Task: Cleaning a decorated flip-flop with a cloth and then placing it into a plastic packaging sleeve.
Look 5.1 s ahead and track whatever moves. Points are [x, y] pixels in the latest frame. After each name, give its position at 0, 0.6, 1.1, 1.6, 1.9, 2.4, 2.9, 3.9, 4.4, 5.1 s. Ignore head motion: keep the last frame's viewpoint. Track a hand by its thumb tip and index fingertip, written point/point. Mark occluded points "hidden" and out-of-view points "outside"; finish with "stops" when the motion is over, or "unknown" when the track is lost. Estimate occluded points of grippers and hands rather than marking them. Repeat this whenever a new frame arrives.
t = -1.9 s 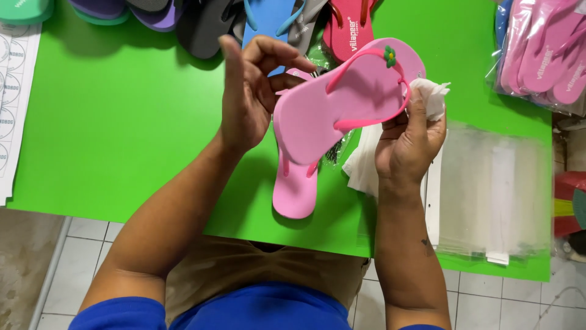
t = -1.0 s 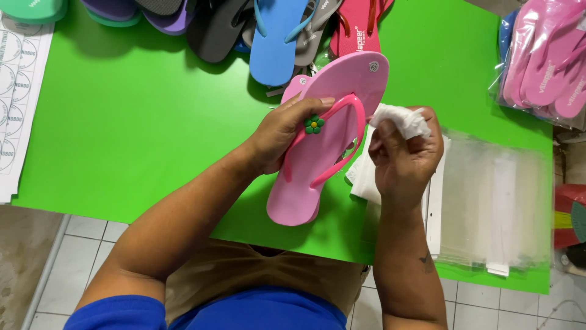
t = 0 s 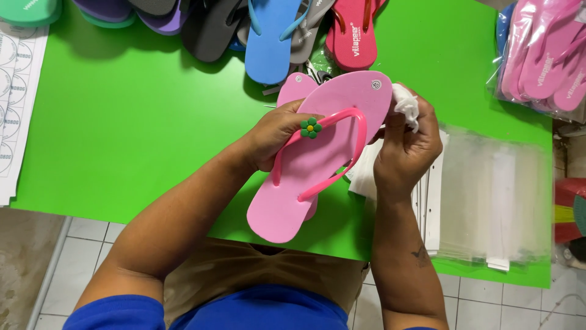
pink flip-flop with green flower: [320, 154] [276, 91] [275, 85] [276, 87] [272, 106] [248, 161] [249, 162] [245, 159] [248, 159] [246, 175]
pink flip-flop with pale flower: [296, 147] [296, 147] [296, 147] [296, 147] [327, 143] [310, 152] [304, 155] [293, 156] stops
crumpled white cloth: [406, 105] [437, 104] [383, 114] stops
left hand: [330, 120]/[330, 118] [261, 57]/[281, 62] [256, 49]/[258, 60] [253, 37]/[252, 69] [249, 57]/[245, 81] [229, 119]/[229, 112] [264, 137]/[248, 96] [254, 142]/[256, 106] [256, 140]/[265, 97] [251, 133]/[284, 91]
right hand: [399, 105]/[396, 101] [436, 112]/[434, 100] [400, 96]/[426, 83] [311, 127]/[320, 112] [347, 115]/[350, 109] [333, 123]/[332, 117] [320, 125]/[323, 123] [295, 136]/[316, 106] [286, 154]/[311, 102] [285, 155]/[316, 98]

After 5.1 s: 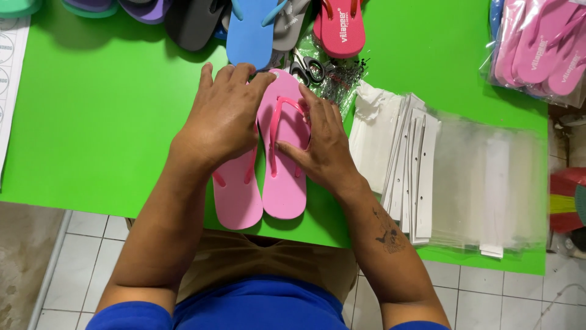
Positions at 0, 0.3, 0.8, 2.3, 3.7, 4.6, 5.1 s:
pink flip-flop with green flower: [235, 165] [210, 134] stops
left hand: [238, 121]/[271, 78] [269, 119]/[296, 93] [334, 124]/[322, 108] [333, 127]/[331, 108] [334, 126]/[331, 104] [333, 85]/[329, 82] [319, 71]/[315, 64]
right hand: [273, 143]/[302, 83] [315, 126]/[310, 86] [391, 86]/[399, 68] [372, 48]/[377, 50] [570, 96]/[555, 92] [335, 85]/[364, 55] [328, 88]/[330, 90]

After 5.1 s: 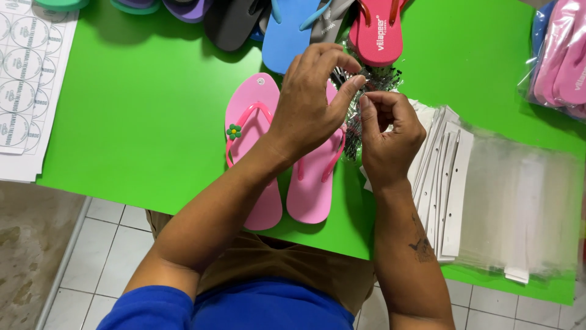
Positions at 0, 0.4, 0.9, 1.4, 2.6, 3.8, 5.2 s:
thin black tag fastener: [363, 91] [321, 129] [302, 130] [299, 132] [305, 117] stops
left hand: [358, 80]/[354, 73] [267, 133]/[263, 131] [292, 135]/[284, 128] [280, 135]/[272, 133] [299, 116]/[300, 112] [300, 117]/[301, 118] [299, 116]/[296, 116]
right hand: [364, 97]/[365, 100] [329, 136]/[331, 138] [311, 127]/[317, 142] [313, 132]/[314, 134] [313, 121]/[317, 115] [309, 123]/[312, 118] [306, 121]/[306, 123]

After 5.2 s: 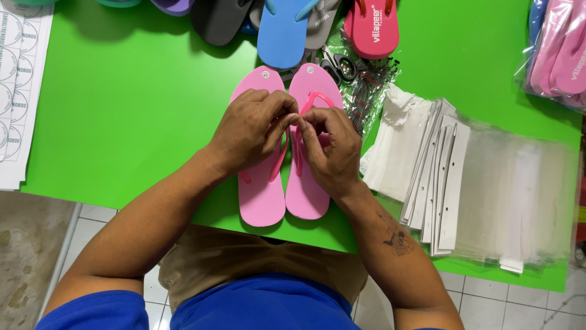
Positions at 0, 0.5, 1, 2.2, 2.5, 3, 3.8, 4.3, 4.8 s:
pink flip-flop with green flower: [261, 151] [261, 151] [261, 151] [261, 151] [261, 151] [259, 147] [262, 7] [262, 16] [262, 16]
pink flip-flop with pale flower: [311, 143] [311, 143] [311, 143] [311, 143] [311, 143] [312, 143] [326, 27] stops
thin black tag fastener: [299, 116] [299, 113] [298, 114] [298, 115] [299, 111] hidden hidden hidden [320, 22]
left hand: [295, 113]/[291, 113] [295, 107]/[291, 106] [295, 111]/[292, 109] [293, 114]/[290, 112] [295, 111]/[290, 101] [311, 139]/[301, 88] outside [320, 45]/outside [357, 118]/[361, 103]
right hand: [302, 119]/[302, 121] [301, 117]/[305, 114] [298, 118]/[299, 118] [298, 116]/[300, 116] [308, 114]/[307, 111] [338, 100]/[340, 100] [374, 135]/[349, 115] [348, 136]/[328, 121] [373, 127]/[352, 118]

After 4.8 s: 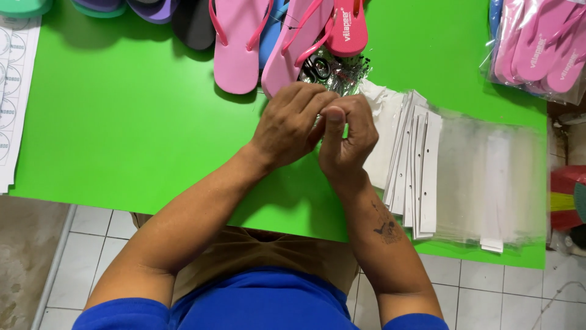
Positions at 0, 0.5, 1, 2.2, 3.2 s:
clear plastic sleeve with white header: hidden [475, 172] [474, 171] [521, 146] [484, 121]
left hand: [331, 110]/[333, 96] [326, 119]/[321, 120] [354, 222]/[375, 185] [361, 214]/[382, 175] [321, 88]/[304, 83]
right hand: [339, 112]/[323, 107] [422, 151]/[445, 144] [408, 149]/[429, 151] [540, 179]/[547, 165] [510, 133]/[526, 115]

